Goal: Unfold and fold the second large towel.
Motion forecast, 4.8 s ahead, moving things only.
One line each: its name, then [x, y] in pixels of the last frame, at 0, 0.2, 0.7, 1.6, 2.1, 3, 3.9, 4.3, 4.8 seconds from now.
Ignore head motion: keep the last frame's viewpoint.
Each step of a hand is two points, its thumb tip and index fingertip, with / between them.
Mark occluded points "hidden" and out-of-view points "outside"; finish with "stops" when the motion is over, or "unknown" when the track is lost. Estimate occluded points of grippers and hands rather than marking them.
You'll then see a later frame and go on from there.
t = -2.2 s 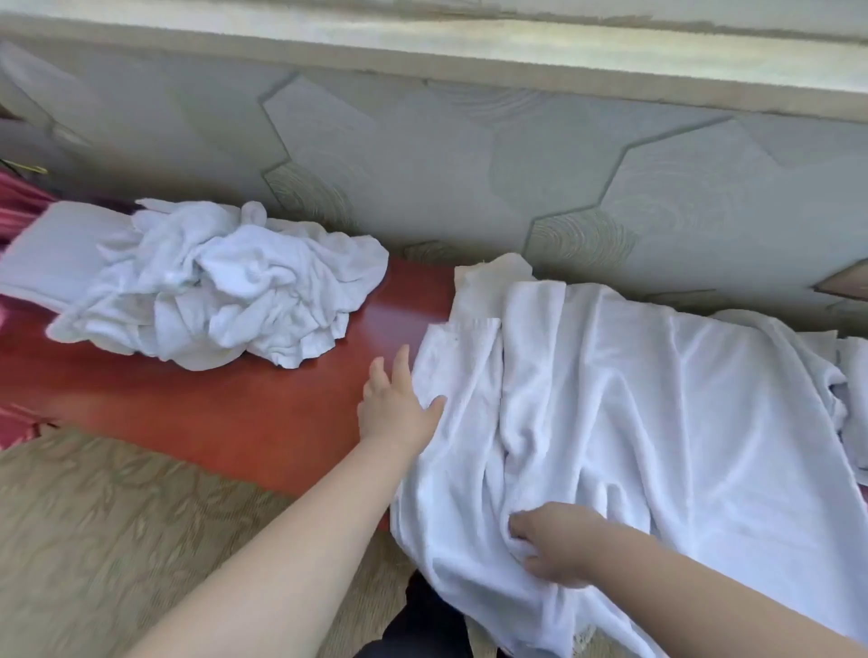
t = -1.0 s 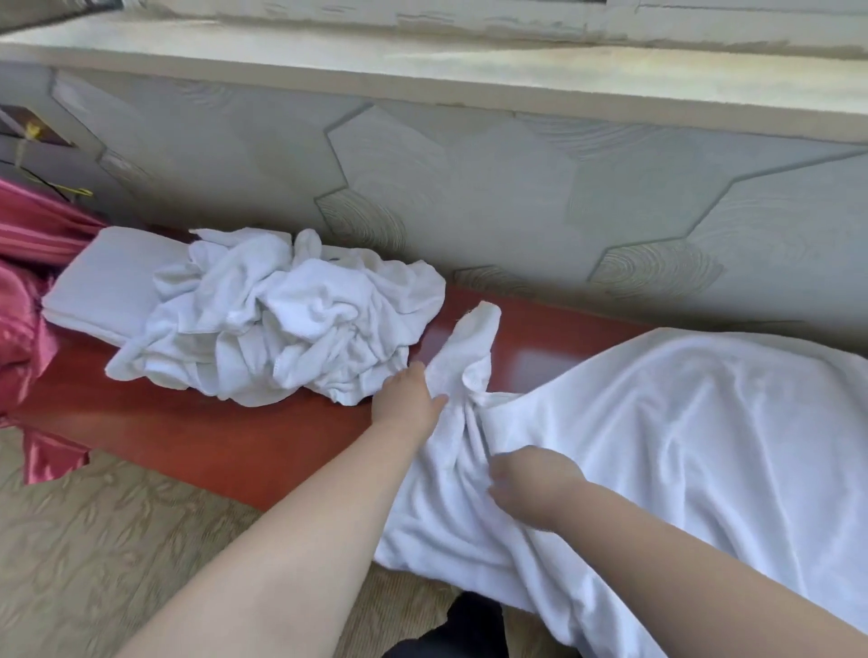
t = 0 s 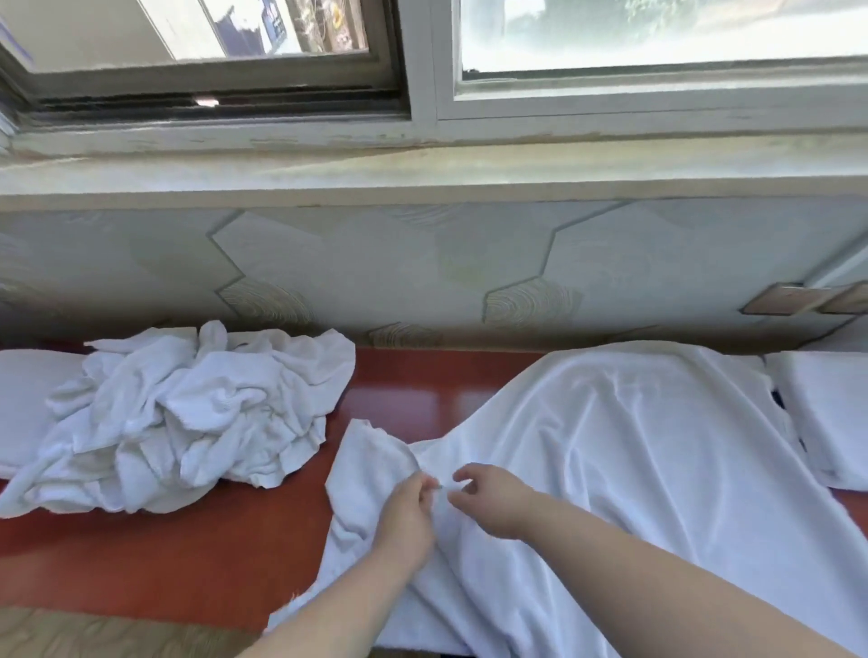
large white towel: [597, 482] [604, 491] [688, 508] [696, 545] [706, 555] [635, 620] outside [613, 643] outside
left hand: [424, 504]/[438, 493] [420, 503]/[398, 475] [654, 370]/[657, 399] [714, 474]/[703, 464] [666, 455]/[668, 462] [632, 415]/[625, 460] [611, 517]/[659, 542] [589, 441]/[602, 435] [575, 498]/[550, 461]
right hand: [449, 492]/[453, 480] [529, 470]/[522, 468] [693, 403]/[683, 394] [701, 452]/[701, 452] [703, 425]/[729, 446] [646, 422]/[624, 430] [655, 506]/[674, 519] [731, 532]/[718, 545] outside

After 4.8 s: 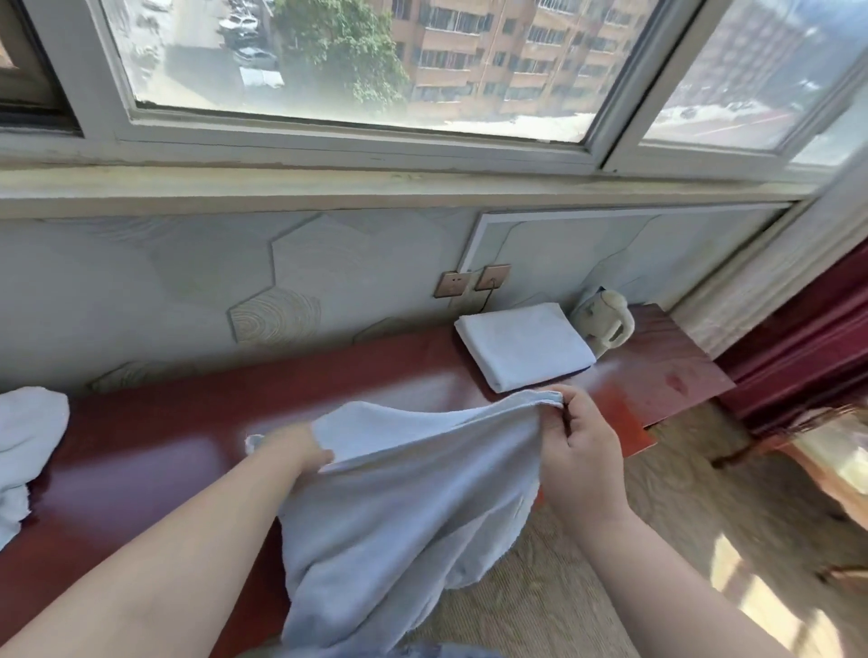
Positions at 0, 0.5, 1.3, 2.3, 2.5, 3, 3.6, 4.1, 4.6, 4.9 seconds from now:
large white towel: [407, 509] [484, 528] [465, 458] [460, 495] [418, 521] [368, 523] [374, 500] [368, 553] outside outside
left hand: [329, 451]/[308, 433] [344, 515]/[325, 492] [157, 337]/[163, 354] outside unknown
right hand: [548, 403]/[534, 396] [611, 401]/[602, 401] [685, 297]/[672, 306] [737, 209]/[720, 218] [739, 209]/[723, 206] [732, 222]/[730, 215] [744, 194]/[702, 190] [740, 230]/[710, 212] [760, 315]/[733, 301] outside

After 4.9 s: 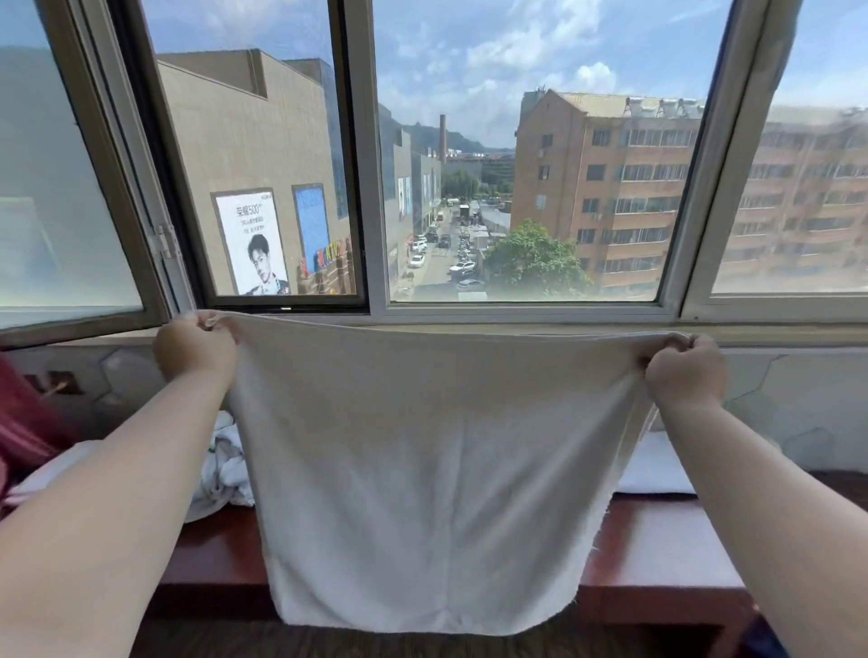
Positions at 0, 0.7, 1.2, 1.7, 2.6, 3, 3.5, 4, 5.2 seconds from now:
large white towel: [434, 475] [437, 511] [427, 479] [427, 483] [433, 493] [429, 488] [433, 494] [440, 493] [433, 504]
left hand: [215, 325]/[220, 324] [241, 370]/[253, 365] [335, 415]/[323, 399] [359, 441]/[341, 412] [373, 454]/[362, 442] [376, 514]/[370, 494] [398, 575]/[401, 542] [448, 573]/[444, 536] [276, 587]/[239, 593]
right hand: [677, 352]/[669, 351] [622, 387]/[615, 381] [508, 400]/[526, 401] [490, 431]/[516, 419] [485, 453]/[499, 447] [479, 504]/[485, 485] [519, 545]/[526, 523] [542, 579]/[548, 554] [365, 556]/[381, 525]

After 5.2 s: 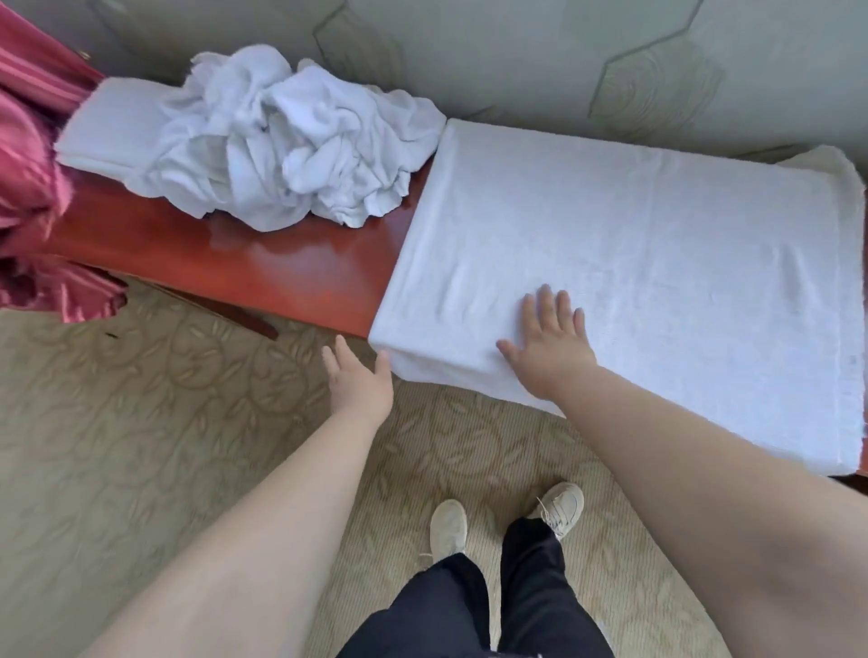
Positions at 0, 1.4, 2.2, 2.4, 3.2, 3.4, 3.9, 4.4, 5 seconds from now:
large white towel: [631, 292] [613, 326] [628, 346] [630, 362] [636, 380] [657, 411] [668, 445] [645, 347] [624, 267]
left hand: [382, 350]/[339, 341] [372, 409]/[379, 415] [353, 420]/[365, 424] [353, 431]/[361, 434] [301, 408]/[327, 402] [286, 443]/[314, 433] [266, 460]/[284, 441] [331, 231]/[334, 228] [415, 104]/[418, 109]
right hand: [503, 340]/[529, 296] [699, 483]/[726, 487] [766, 543]/[757, 536] [784, 572]/[766, 571] outside outside outside outside outside

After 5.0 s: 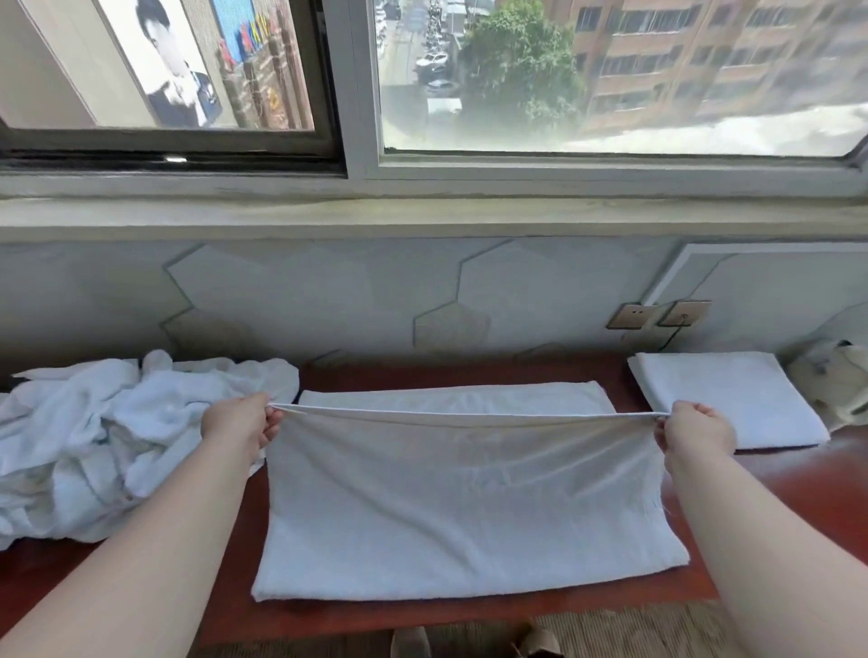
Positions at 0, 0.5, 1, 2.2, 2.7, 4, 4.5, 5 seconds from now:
large white towel: [468, 488] [470, 475] [470, 464] [478, 455] [473, 451] [491, 443] [433, 459] [401, 471]
left hand: [264, 396]/[267, 401] [300, 376]/[301, 386] [314, 380]/[309, 388] [398, 382]/[392, 367] [492, 393]/[475, 362] [356, 455]/[333, 425] [321, 497]/[292, 460] [315, 499]/[283, 465]
right hand: [681, 411]/[675, 409] [612, 374]/[613, 373] [578, 386]/[592, 371] [542, 372]/[552, 371] [580, 363]/[588, 364] [461, 446]/[463, 412] [347, 405]/[349, 378] [298, 403]/[301, 369]

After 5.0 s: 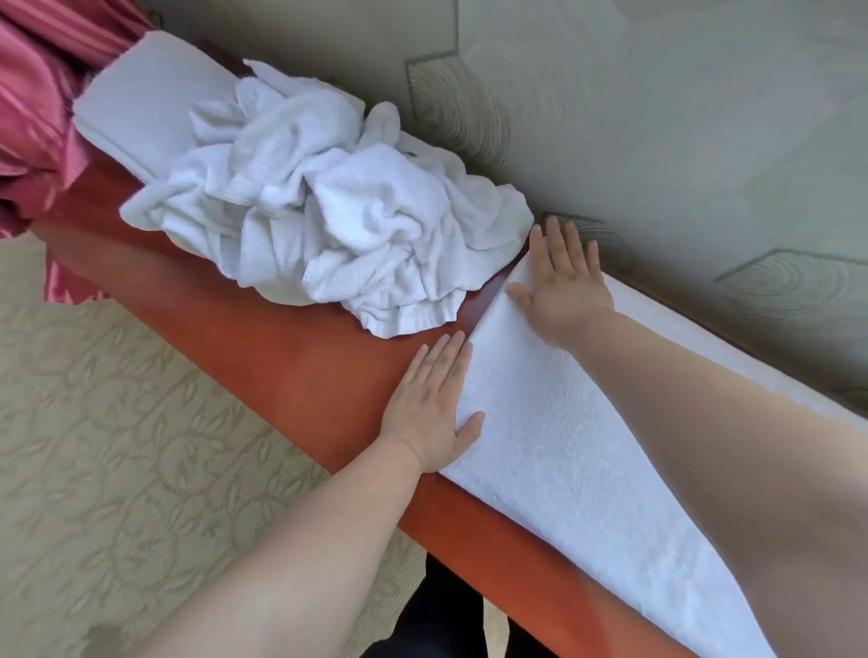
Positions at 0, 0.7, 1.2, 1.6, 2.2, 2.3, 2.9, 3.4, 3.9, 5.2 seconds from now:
large white towel: [597, 461] [731, 506] [711, 492] [703, 490] [776, 526] [807, 563] outside outside [821, 623] [706, 520]
left hand: [476, 408]/[461, 344] [431, 415]/[416, 427] [644, 533]/[675, 465] [658, 570]/[676, 462] outside outside outside outside outside [771, 488]/[744, 440]
right hand: [516, 279]/[542, 231] [519, 511]/[527, 444] [652, 578]/[687, 529] outside outside outside outside outside outside outside

